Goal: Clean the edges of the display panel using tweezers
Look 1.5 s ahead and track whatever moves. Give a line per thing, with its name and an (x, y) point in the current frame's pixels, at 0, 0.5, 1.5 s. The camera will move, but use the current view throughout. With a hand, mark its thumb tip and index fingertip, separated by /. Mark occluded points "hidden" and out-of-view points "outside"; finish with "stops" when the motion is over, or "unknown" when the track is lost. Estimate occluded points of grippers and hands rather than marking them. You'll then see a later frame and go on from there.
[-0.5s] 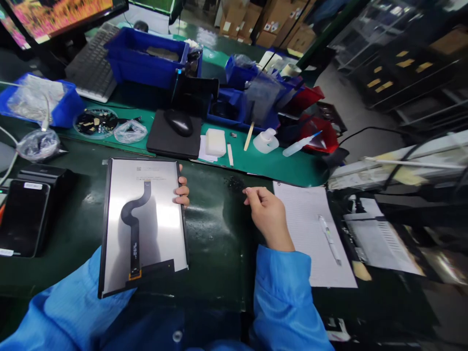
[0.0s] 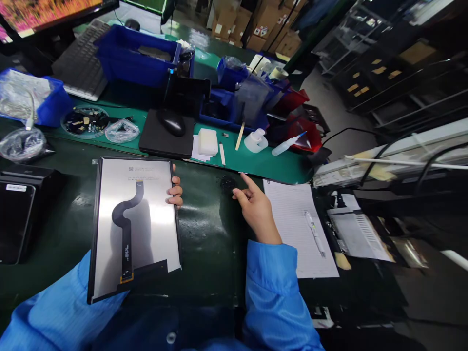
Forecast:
display panel with flex cable: hidden (137, 221) (139, 196)
metal tweezers: (224, 197) (208, 205) (224, 215)
right hand: (235, 189)/(239, 176) (202, 204)/(199, 198) (174, 229)/(169, 222)

